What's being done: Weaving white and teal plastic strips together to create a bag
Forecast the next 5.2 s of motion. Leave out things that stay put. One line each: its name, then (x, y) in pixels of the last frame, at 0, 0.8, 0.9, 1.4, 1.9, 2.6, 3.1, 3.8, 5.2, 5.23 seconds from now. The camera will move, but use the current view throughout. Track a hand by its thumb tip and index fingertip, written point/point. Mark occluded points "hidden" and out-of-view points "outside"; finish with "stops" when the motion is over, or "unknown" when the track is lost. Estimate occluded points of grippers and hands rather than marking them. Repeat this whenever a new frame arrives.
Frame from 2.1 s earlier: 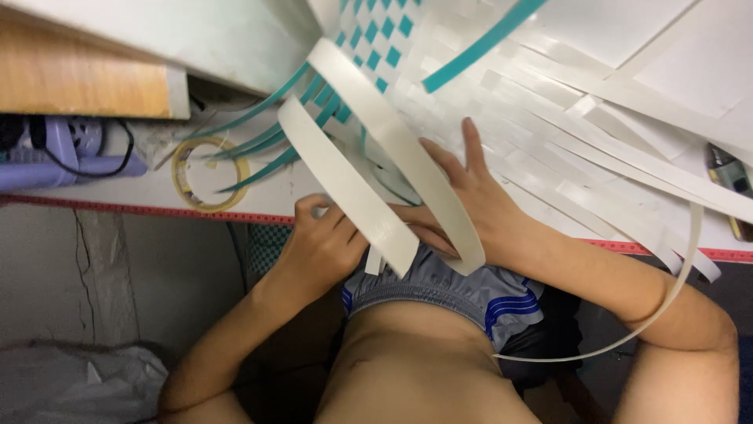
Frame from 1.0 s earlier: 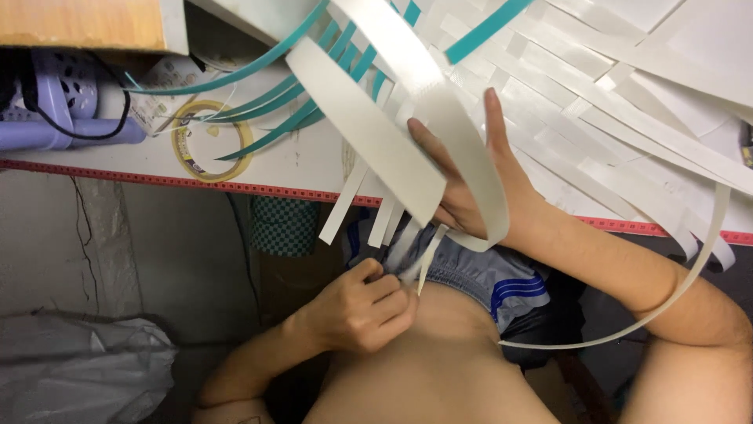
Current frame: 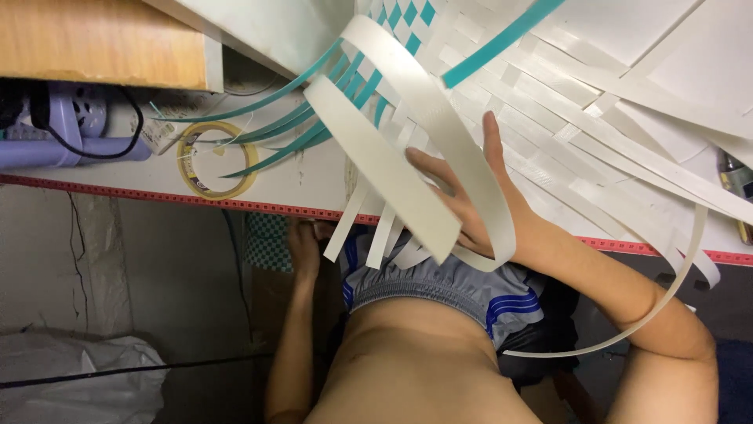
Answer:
white and teal woven plastic strip bag: (465, 100) (468, 100) (468, 99) (470, 99) (474, 98) (458, 84) (466, 80) (475, 84) stops
left hand: (307, 222)/(313, 213) (298, 216)/(307, 217) (286, 220)/(302, 232) (299, 215)/(300, 231) (365, 150)/(384, 144) (371, 154)/(380, 152) (351, 195)/(364, 190) (423, 174)/(410, 172) (373, 153)/(381, 142) (372, 152)/(381, 142)
right hand: (430, 200)/(398, 155) (439, 189)/(421, 176) (441, 189)/(423, 177) (443, 189)/(424, 178) (444, 201)/(424, 178) (416, 143)/(406, 97) (417, 138)/(410, 94) (422, 175)/(420, 146) (421, 172)/(436, 165) (421, 172)/(437, 165)

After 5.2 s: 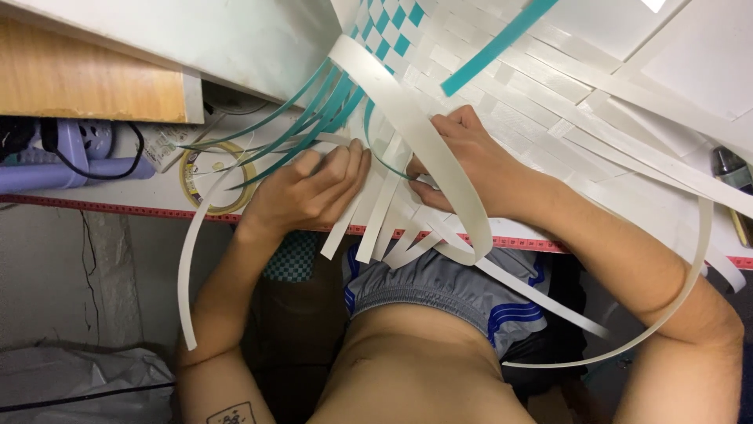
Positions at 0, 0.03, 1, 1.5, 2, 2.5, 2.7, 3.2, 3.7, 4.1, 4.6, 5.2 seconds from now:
left hand: (358, 166)/(367, 155) (358, 165)/(367, 155) (378, 158)/(367, 157) (388, 139)/(385, 134) (403, 133)/(389, 145) (387, 123)/(379, 153) (384, 121)/(376, 157) (377, 126)/(378, 152) (368, 181)/(372, 169) (377, 184)/(383, 171) (360, 203)/(379, 187) (391, 155)/(395, 147)
right hand: (407, 183)/(423, 176) (407, 183)/(423, 176) (417, 180)/(398, 160) (442, 175)/(396, 150) (434, 168)/(439, 162) (450, 148)/(450, 163) (448, 134)/(429, 141) (432, 127)/(425, 141) (413, 133)/(433, 141) (409, 137)/(425, 140) (417, 135)/(428, 146) (415, 135)/(423, 142)

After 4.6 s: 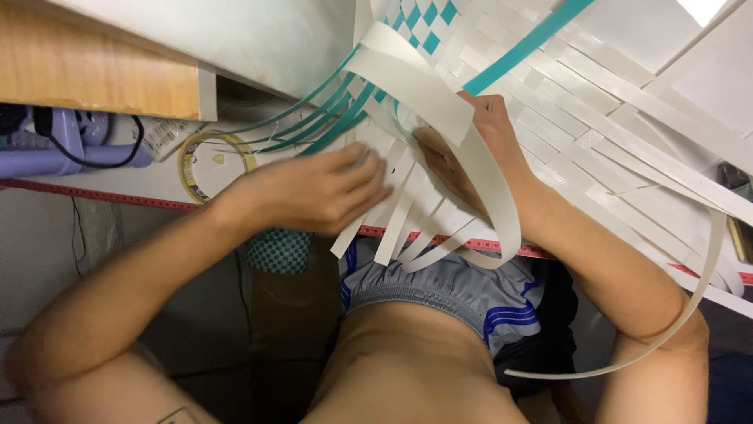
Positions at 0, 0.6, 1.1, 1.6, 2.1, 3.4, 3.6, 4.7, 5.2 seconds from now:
white and teal woven plastic strip bag: (476, 92) (481, 90) (480, 90) (485, 78) (483, 75) (479, 85) (480, 86) stops
left hand: (367, 201)/(386, 186) (400, 154)/(404, 146) (410, 123)/(412, 127) (412, 107)/(414, 112) (407, 112)/(416, 119) (387, 107)/(393, 134) (390, 116)/(390, 142) (423, 132)/(416, 138) (428, 133)/(420, 139)
right hand: (426, 135)/(436, 146) (425, 134)/(432, 142) (421, 149)/(436, 145) (417, 127)/(426, 127) (423, 120)/(431, 114) (538, 113)/(521, 125) (504, 91)/(497, 110) (477, 165)/(462, 142) (465, 150)/(457, 145)

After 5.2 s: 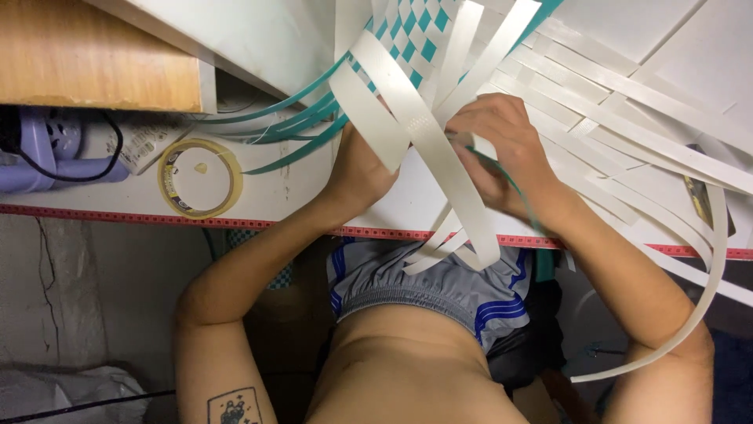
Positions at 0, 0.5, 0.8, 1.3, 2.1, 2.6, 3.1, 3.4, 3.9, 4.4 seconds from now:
white and teal woven plastic strip bag: (471, 85) (470, 87) (467, 87) (468, 87) (471, 79) (483, 77) (475, 82) (477, 83) (484, 79) (488, 83)
left hand: (420, 127)/(411, 134) (414, 132)/(400, 146) (413, 135)/(396, 152) (407, 145)/(392, 159) (332, 145)/(342, 129) (403, 133)/(431, 131) (433, 130)/(422, 129) (427, 124)/(417, 126) (401, 141)/(402, 139) (404, 145)/(394, 126)
right hand: (455, 143)/(446, 140) (448, 133)/(453, 152) (449, 131)/(460, 154) (434, 119)/(440, 139) (436, 121)/(437, 127) (444, 123)/(453, 141) (442, 122)/(445, 140) (441, 129)/(441, 138) (438, 132)/(442, 139) (426, 141)/(426, 142)

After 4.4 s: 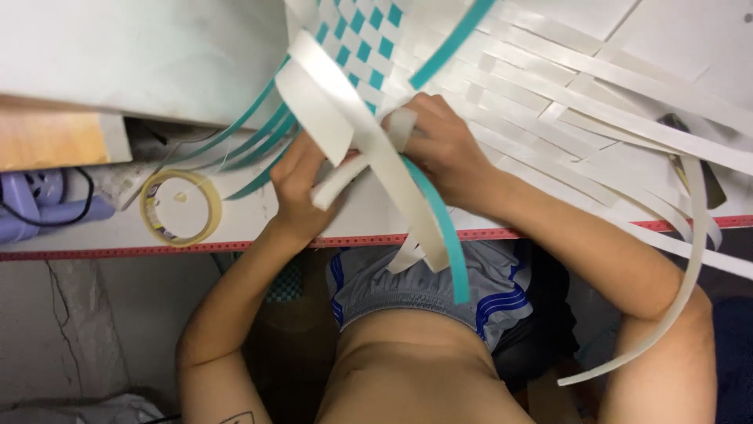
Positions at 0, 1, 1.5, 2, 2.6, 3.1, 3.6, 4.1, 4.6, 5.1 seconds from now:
white and teal woven plastic strip bag: (433, 82) (416, 83) (391, 83) (430, 86) (414, 80) (416, 81) (410, 82) (416, 81) stops
left hand: (362, 154)/(348, 136) (342, 178)/(344, 183) (358, 235)/(364, 226) (354, 250)/(370, 236) (325, 144)/(316, 149) (376, 139)/(385, 124) (368, 169)/(360, 163) (331, 155)/(331, 150) (373, 168)/(374, 172) (372, 152)/(364, 148)
right hand: (380, 147)/(383, 148) (385, 110)/(397, 136) (376, 113)/(385, 138) (378, 121)/(385, 144) (373, 126)/(397, 153) (378, 129)/(386, 142) (381, 126)/(374, 142) (388, 128)/(383, 127) (414, 128)/(422, 145) (412, 130)/(415, 148)

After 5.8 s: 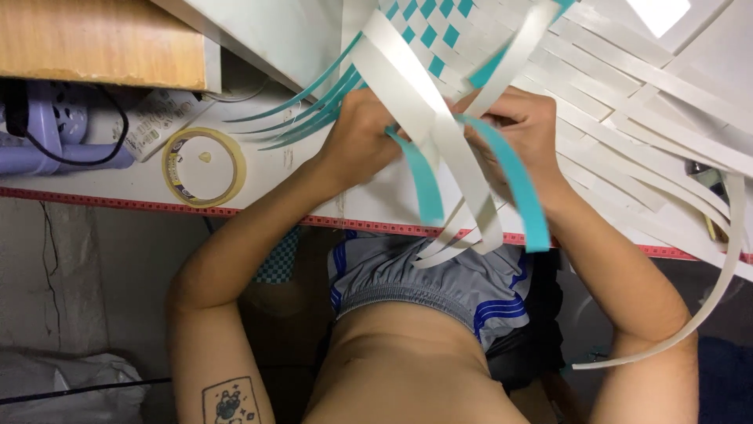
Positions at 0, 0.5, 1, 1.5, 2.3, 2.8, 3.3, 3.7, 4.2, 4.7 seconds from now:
left hand: (420, 113)/(391, 140) (422, 107)/(395, 129) (426, 91)/(401, 107) (436, 94)/(413, 104) (457, 97)/(438, 97) (458, 108)/(442, 101) (468, 105)/(453, 90) (471, 102)/(460, 82) (474, 96)/(466, 69) (481, 93)/(474, 57)
right hand: (444, 115)/(446, 120) (465, 106)/(461, 123) (483, 101)/(472, 112) (489, 104)/(488, 120) (487, 130)/(483, 131) (498, 124)/(493, 114) (487, 120)/(481, 123) (511, 129)/(496, 130) (534, 161)/(491, 156) (467, 118)/(491, 111)

